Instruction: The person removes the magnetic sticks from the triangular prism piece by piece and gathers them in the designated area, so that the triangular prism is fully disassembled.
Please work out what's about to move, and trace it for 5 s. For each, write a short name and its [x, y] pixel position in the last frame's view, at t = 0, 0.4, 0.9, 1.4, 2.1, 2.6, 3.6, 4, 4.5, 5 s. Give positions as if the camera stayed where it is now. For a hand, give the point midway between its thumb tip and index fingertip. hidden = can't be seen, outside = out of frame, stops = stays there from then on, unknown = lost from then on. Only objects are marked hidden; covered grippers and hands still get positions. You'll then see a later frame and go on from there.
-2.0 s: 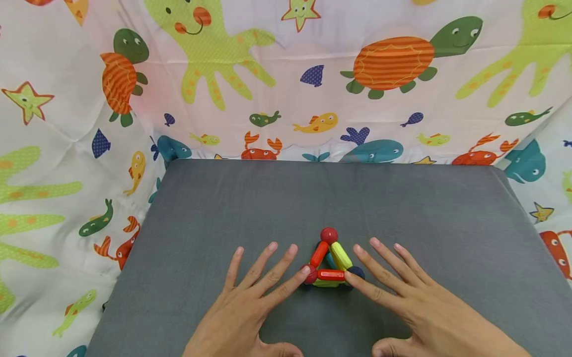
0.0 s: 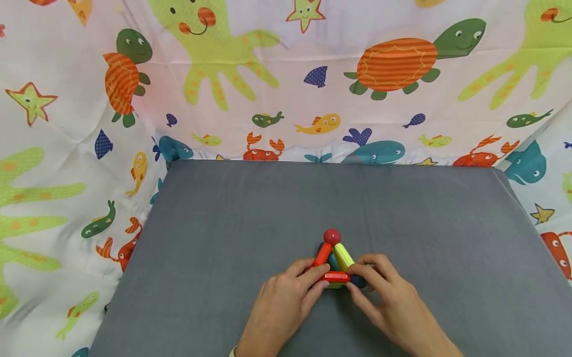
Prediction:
dark blue magnetic ball: [358, 281] [358, 282] [361, 282] [363, 281] [376, 288] [393, 266] [406, 209] [401, 195] [396, 183] [395, 179]
right hand: [349, 280] [349, 282] [352, 281] [354, 282] [362, 285] [375, 261] [399, 212] [395, 198] [392, 184] [391, 180]

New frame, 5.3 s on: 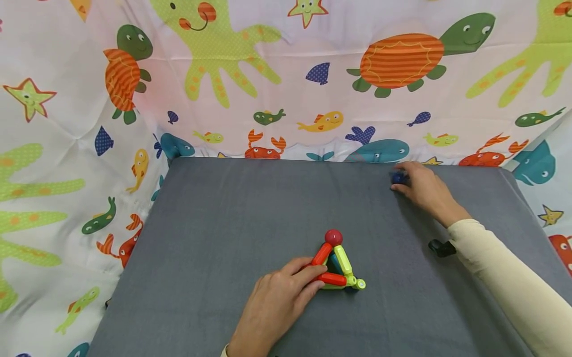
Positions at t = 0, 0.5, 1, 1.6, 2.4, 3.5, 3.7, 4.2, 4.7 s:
short lime magnetic stick: [342, 260] [342, 260] [342, 260] [346, 256] [358, 246] [368, 229] [373, 215] [374, 189] [372, 180]
right hand: [394, 177] [371, 203] [345, 248] [338, 247] [349, 247] [363, 232] [369, 219] [371, 190] [371, 178]

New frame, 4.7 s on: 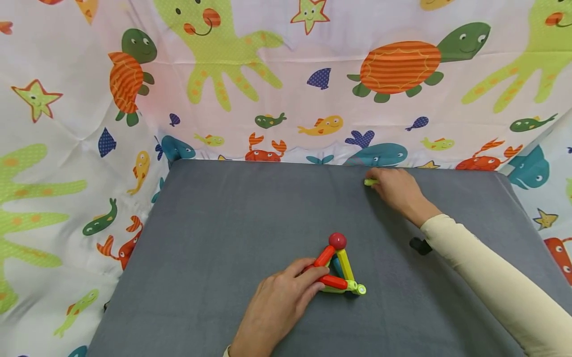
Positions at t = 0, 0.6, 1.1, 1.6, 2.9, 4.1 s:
magnetic stick-and-ball prism: [337, 267] [337, 266] [337, 266] [338, 266] [332, 260] [329, 259]
right hand: [370, 181] [368, 182] [379, 175] [380, 199] [324, 283] [322, 276]

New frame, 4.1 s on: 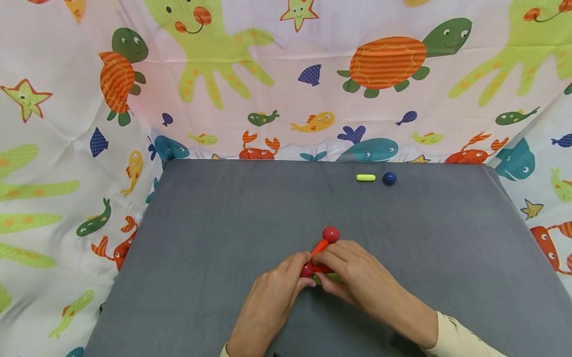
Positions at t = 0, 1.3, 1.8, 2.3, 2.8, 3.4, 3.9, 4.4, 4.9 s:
magnetic stick-and-ball prism: [323, 252] [332, 260] stops
short red magnetic stick: [324, 268] [367, 210] [374, 192] [367, 190] [366, 187] stops
right hand: [317, 269] [361, 214] [372, 194] [366, 191] [366, 188] [365, 188] [364, 221] [353, 276] [350, 282]

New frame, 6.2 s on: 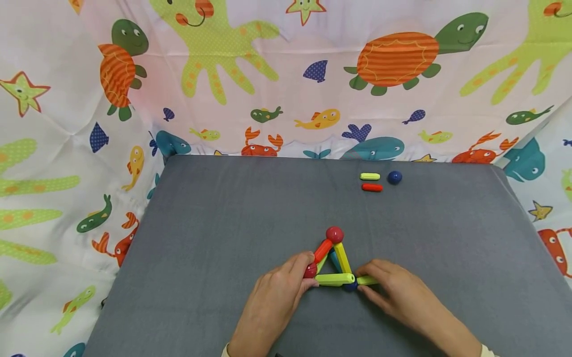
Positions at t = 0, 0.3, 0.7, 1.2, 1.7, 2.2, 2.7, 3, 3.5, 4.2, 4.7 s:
lime magnetic stick: [368, 281] [368, 280] [367, 282] [373, 273] [382, 225] [375, 204] [375, 199] stops
right hand: [358, 283] [358, 283] [358, 283] [362, 273] [378, 226] [371, 205] [371, 200] [370, 199] [370, 198] [371, 199] [360, 231]

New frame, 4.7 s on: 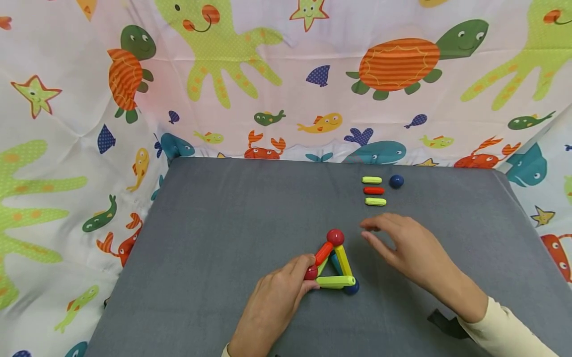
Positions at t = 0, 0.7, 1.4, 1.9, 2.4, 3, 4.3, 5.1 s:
magnetic stick-and-ball prism: [334, 264] [332, 261] [332, 259] [333, 259] [332, 259] [335, 265] [323, 266] [317, 267]
lime magnetic stick: [339, 282] [330, 282] hidden hidden hidden [361, 269] [422, 191] [418, 182]
left hand: [319, 276] [319, 276] [321, 280] [322, 279] [322, 280] [323, 279] [307, 256] [303, 253]
right hand: [361, 234] [329, 285] [322, 288] [322, 288] [325, 286] [354, 269] [420, 193] [417, 181]

